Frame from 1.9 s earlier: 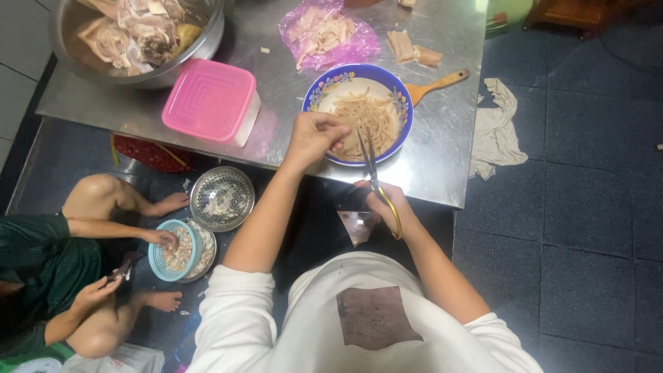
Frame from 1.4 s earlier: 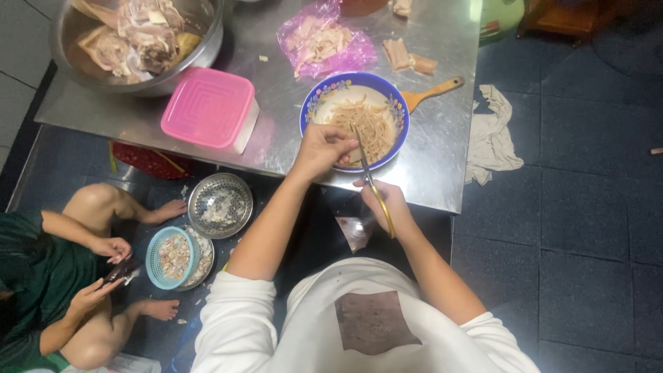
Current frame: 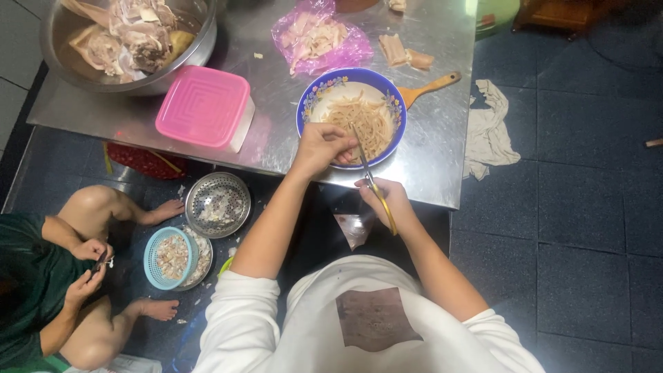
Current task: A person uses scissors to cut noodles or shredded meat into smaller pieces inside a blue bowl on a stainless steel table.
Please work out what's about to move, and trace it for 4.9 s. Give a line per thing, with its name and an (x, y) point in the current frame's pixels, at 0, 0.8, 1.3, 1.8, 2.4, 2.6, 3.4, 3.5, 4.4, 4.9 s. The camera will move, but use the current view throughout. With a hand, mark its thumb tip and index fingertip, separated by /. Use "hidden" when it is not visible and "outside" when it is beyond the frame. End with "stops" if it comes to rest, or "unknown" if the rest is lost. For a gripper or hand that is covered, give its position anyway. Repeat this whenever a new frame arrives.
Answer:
left hand: (358, 141)/(353, 138) (359, 142)/(355, 137) (354, 144)/(352, 142) (351, 136)/(347, 132) (353, 139)/(352, 134) (341, 135)/(339, 130) (351, 138)/(350, 136) (351, 137)/(350, 135) (340, 134)/(340, 132) (344, 136)/(344, 133)
right hand: (356, 183)/(357, 187) (358, 181)/(359, 182) (354, 178)/(354, 181) (355, 178)/(357, 179) (358, 180)/(359, 184) (359, 187)/(361, 190) (357, 187)/(360, 191) (356, 187)/(360, 192) (351, 197)/(357, 191) (350, 188)/(354, 184)

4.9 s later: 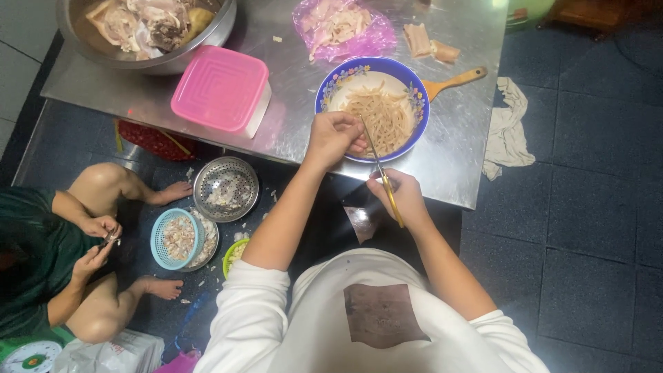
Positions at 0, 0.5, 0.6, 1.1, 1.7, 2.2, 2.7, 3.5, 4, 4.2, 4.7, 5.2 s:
gold-handled scissors: (382, 174) (380, 181) (380, 181) (383, 185) (383, 185) (381, 183) (376, 176) (378, 175) (383, 171) (385, 171) (416, 214) (469, 167)
left hand: (362, 128)/(362, 124) (369, 142)/(369, 120) (367, 143)/(367, 128) (368, 144)/(368, 133) (366, 140)/(369, 133) (362, 138)/(369, 135) (367, 148)/(374, 144) (374, 156)/(381, 152) (379, 145)/(387, 140) (372, 128)/(381, 115) (337, 110)/(358, 81) (316, 69)/(330, 58)
right hand: (365, 181)/(369, 178) (365, 190)/(368, 187) (365, 193)/(368, 190) (369, 195)/(370, 195) (372, 193)/(369, 196) (377, 190)/(365, 196) (372, 182)/(362, 183) (372, 182)/(368, 190) (371, 177)/(372, 188) (375, 178)/(370, 185) (407, 228)/(400, 223) (446, 169)/(448, 169)

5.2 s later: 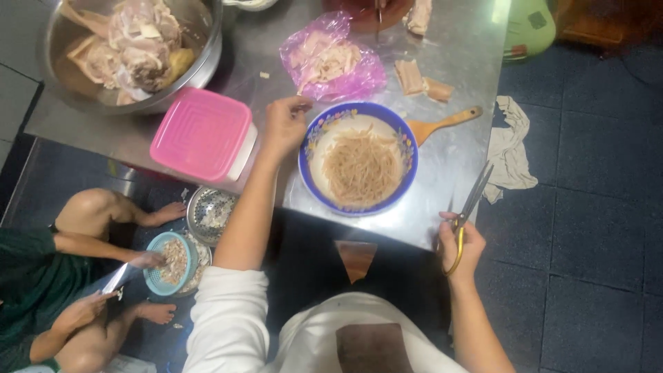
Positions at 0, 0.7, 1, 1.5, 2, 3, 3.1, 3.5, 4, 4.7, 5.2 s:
gold-handled scissors: (461, 220) (461, 224) (465, 223) (520, 318) (431, 252) (384, 243) (382, 242) (382, 240) (379, 233) (379, 235) (372, 240)
broad piece of cooked pork skin: (409, 77) (398, 89) (395, 84) (411, 61) (338, 143) (346, 217) (346, 218) (346, 204) (346, 197) (349, 196) (346, 204)
left hand: (300, 114)/(315, 103) (404, 81)/(410, 80) (393, 75)/(404, 77) (407, 47)/(397, 46) (323, 144)/(312, 134) (356, 209)/(356, 208) (357, 208)/(358, 211) (354, 192)/(355, 193) (359, 188)/(359, 182) (351, 183)/(346, 173) (347, 189)/(346, 180)
right hand: (437, 222)/(439, 219) (445, 221)/(439, 216) (449, 231)/(456, 216) outside/(495, 327) (400, 263)/(410, 242) (365, 257)/(374, 233) (364, 255)/(373, 232) (362, 249)/(368, 234) (362, 239)/(368, 230) (366, 243)/(368, 237) (358, 247)/(355, 240)

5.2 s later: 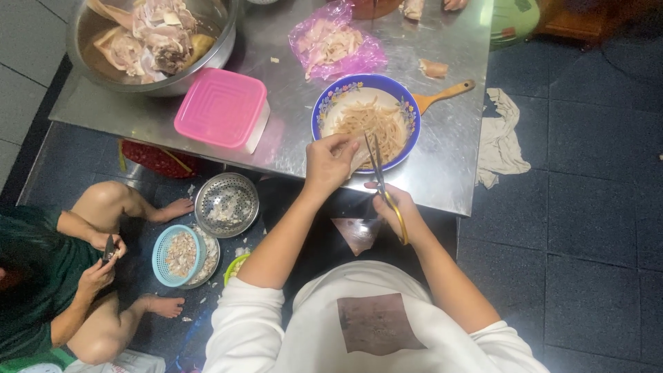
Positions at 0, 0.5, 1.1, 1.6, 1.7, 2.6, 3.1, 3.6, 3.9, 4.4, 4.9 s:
left hand: (357, 143)/(356, 136) (360, 146)/(362, 140) (360, 141)/(365, 136) (350, 138)/(353, 133) (353, 140)/(355, 137) (357, 137)/(359, 136) (352, 136)/(354, 135) (355, 148)/(359, 151) (357, 146)/(363, 150) (359, 141)/(364, 143) (349, 133)/(355, 139)
right hand: (370, 192)/(366, 191) (368, 186)/(365, 187) (364, 181)/(363, 187) (365, 195)/(364, 189) (361, 196)/(362, 187) (364, 188)/(366, 199) (366, 187)/(362, 188) (351, 198)/(353, 185) (359, 192)/(358, 189) stops

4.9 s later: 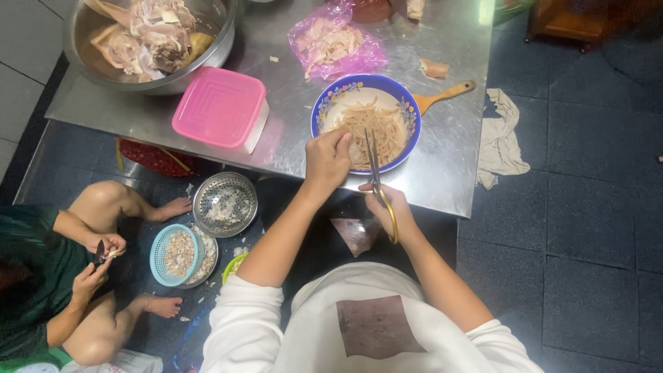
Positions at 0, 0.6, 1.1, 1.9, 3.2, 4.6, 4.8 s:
left hand: (349, 133)/(355, 140) (351, 145)/(354, 150) (357, 146)/(357, 155) (354, 148)/(353, 153) (353, 138)/(355, 148) (357, 139)/(359, 152) (353, 140)/(356, 154)

